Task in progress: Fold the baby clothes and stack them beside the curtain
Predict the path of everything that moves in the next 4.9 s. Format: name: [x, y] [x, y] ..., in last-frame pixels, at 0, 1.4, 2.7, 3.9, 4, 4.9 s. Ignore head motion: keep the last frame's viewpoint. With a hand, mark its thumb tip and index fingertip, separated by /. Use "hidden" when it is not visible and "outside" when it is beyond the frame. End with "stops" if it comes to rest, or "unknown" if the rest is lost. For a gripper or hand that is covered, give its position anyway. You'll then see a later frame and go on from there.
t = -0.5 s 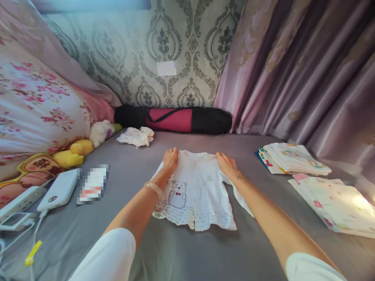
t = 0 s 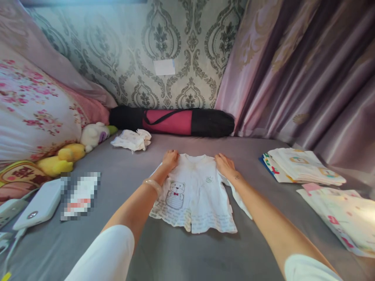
white baby shirt with bear print: [195, 193] [196, 188] [198, 186] [197, 187] [197, 187] [194, 189]
left hand: [178, 154]/[178, 155] [153, 204]/[150, 194] [134, 162]/[133, 163] [124, 159]/[123, 159] [125, 160]/[124, 159] [126, 162]/[127, 163]
right hand: [217, 159]/[215, 160] [178, 163]/[174, 160] [170, 163]/[173, 156] [168, 163]/[173, 156] [169, 162]/[172, 156] [185, 156]/[186, 158]

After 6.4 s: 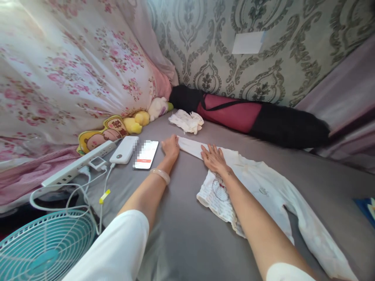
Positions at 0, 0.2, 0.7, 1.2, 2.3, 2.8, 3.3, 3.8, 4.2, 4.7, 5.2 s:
white baby shirt with bear print: [243, 193] [244, 192] [241, 194] [243, 196] [246, 197] [245, 195] [245, 195] [248, 197] [245, 194] [246, 195] [249, 198]
left hand: [177, 138]/[176, 139] [178, 139]/[176, 141] [184, 175]/[184, 173] [198, 194]/[199, 195] [210, 203]/[212, 193] [240, 205]/[234, 202] [240, 205]/[233, 208] [229, 212]/[237, 214] [225, 221]/[232, 222] [229, 231]/[239, 235] [242, 185]/[247, 188]
right hand: [202, 153]/[202, 146] [202, 153]/[202, 146] [226, 170]/[221, 161] [296, 250]/[290, 237] [308, 276]/[286, 251] [312, 279]/[291, 267] outside/[294, 273] [244, 245]/[240, 237] [255, 226]/[251, 231] [254, 229]/[247, 227] [320, 260]/[303, 252]

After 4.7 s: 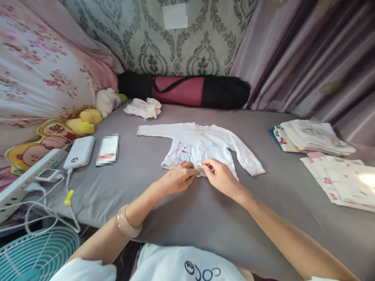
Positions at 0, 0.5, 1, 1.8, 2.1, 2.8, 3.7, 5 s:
white baby shirt with bear print: [201, 149] [204, 151] [202, 153] [198, 153] [197, 153] [196, 153] stops
left hand: [191, 176]/[200, 176] [197, 143]/[202, 145] [216, 127]/[212, 130] [215, 126]/[213, 126] [216, 127]/[213, 126] [213, 126]/[212, 125] [215, 128]/[216, 127] [237, 138]/[231, 132]
right hand: [204, 166]/[202, 168] [242, 166]/[236, 167] [268, 177]/[258, 171] [282, 160]/[276, 157] [278, 157]/[272, 153] [271, 137]/[266, 136] [266, 137]/[271, 140] [274, 136]/[276, 135]

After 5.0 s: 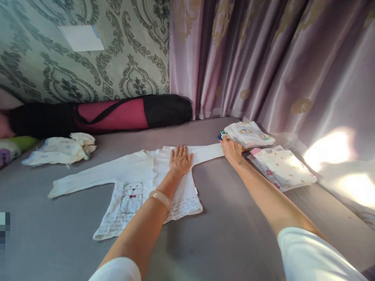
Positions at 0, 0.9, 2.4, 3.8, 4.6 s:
left hand: [191, 154]/[186, 147] [189, 157]/[186, 147] [191, 154]/[186, 147] [132, 189]/[134, 181] [185, 156]/[181, 148]
right hand: [222, 142]/[223, 140] [188, 155]/[189, 148] [190, 209]/[205, 220] [171, 187]/[170, 174] unknown

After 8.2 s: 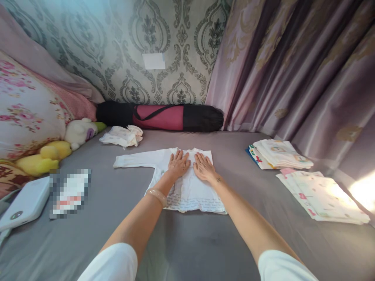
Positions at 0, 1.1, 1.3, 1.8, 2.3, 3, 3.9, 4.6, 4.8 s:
left hand: [189, 162]/[187, 154] [171, 173]/[168, 162] [170, 174]/[167, 165] [170, 174]/[168, 165] [151, 164]/[153, 159] [122, 158]/[117, 158] [146, 159]/[142, 153] [118, 158]/[113, 160] [120, 160]/[115, 163]
right hand: [195, 163]/[196, 155] [199, 161]/[204, 154] [192, 158]/[196, 150] [177, 162]/[181, 154] [169, 164]/[173, 155] [149, 160]/[156, 152] [163, 156]/[163, 150] stops

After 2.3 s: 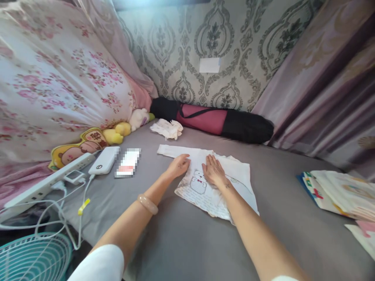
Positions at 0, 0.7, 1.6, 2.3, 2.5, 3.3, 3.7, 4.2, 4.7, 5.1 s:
white baby shirt with bear print: [217, 184] [220, 183] [221, 184] [222, 187] [221, 187] [216, 184] [223, 190] [222, 187] [218, 187] [216, 186]
left hand: [188, 160]/[189, 156] [165, 147]/[161, 146] [183, 154]/[180, 147] [162, 147]/[157, 147] [163, 148]/[158, 150] [191, 137]/[187, 131] [217, 150]/[217, 145] [204, 155]/[210, 151] [206, 161]/[204, 153] [207, 158]/[204, 152]
right hand: [204, 165]/[208, 157] [187, 156]/[193, 150] [198, 156]/[199, 150] [197, 156]/[198, 150] [198, 156]/[199, 150] [212, 152]/[208, 150] [236, 157]/[226, 161] [228, 161]/[226, 164] [234, 167]/[235, 169] [236, 167]/[234, 163]

